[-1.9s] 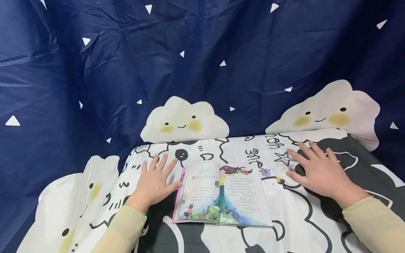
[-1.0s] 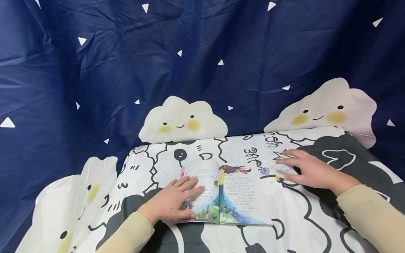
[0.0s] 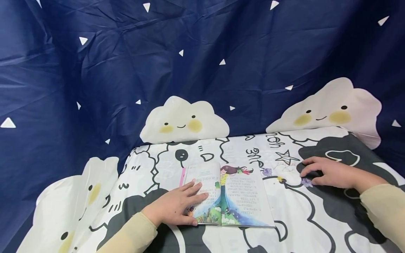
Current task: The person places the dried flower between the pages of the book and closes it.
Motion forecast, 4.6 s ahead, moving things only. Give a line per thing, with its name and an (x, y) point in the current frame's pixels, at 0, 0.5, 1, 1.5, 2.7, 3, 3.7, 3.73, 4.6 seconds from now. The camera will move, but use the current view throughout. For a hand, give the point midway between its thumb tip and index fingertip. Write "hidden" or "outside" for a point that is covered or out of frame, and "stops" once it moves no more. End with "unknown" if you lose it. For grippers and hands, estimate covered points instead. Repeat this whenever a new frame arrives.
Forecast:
purple dried flower: (306, 182) (306, 182) (306, 182) (308, 184) (297, 175) (291, 173) (276, 172) (275, 173) (250, 186)
right hand: (309, 179) (310, 181) (311, 182) (313, 181) (304, 173) (300, 171) (285, 170) (284, 170) (257, 182)

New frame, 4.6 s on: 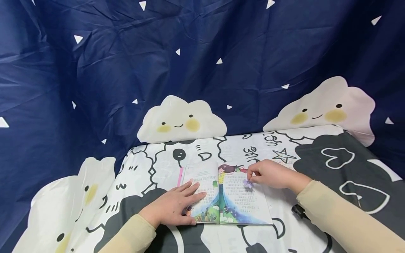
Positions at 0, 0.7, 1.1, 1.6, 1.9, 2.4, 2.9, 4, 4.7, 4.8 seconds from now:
right hand: (255, 181) (248, 183) (248, 184) (249, 184) (255, 184) (266, 183) (273, 182) stops

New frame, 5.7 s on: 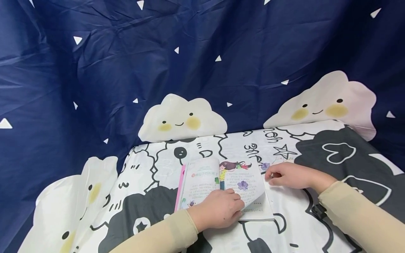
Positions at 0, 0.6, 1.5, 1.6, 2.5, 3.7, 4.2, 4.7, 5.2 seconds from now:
left hand: (244, 211) (251, 202) (256, 185) (252, 184) (211, 181) (194, 198) (204, 196) (213, 207) (211, 209)
right hand: (272, 182) (266, 185) (263, 187) (263, 187) (265, 188) (260, 186) stops

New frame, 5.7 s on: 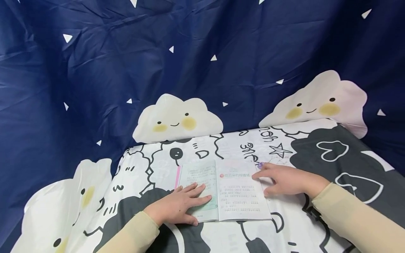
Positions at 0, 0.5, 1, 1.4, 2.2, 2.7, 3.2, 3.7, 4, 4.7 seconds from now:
right hand: (263, 185) (267, 182) (269, 175) (274, 168) (271, 160) (268, 161) (267, 163) (269, 164) stops

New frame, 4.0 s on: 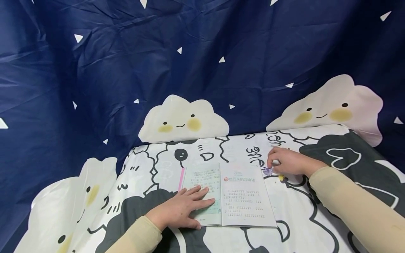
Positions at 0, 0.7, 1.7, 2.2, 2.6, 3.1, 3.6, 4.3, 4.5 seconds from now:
purple dried flower: (268, 171) (267, 171) (266, 171) (264, 172) (261, 175) (261, 175) (261, 175) (258, 177) (253, 177)
right hand: (276, 170) (277, 170) (276, 168) (271, 167) (263, 167) (269, 171) (271, 174) (266, 175) (262, 175)

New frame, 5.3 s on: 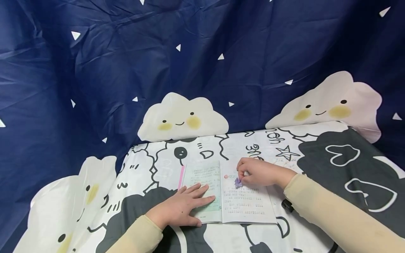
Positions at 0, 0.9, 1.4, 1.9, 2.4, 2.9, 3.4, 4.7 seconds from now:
right hand: (248, 180) (245, 181) (254, 175) (262, 172) (265, 174) unknown

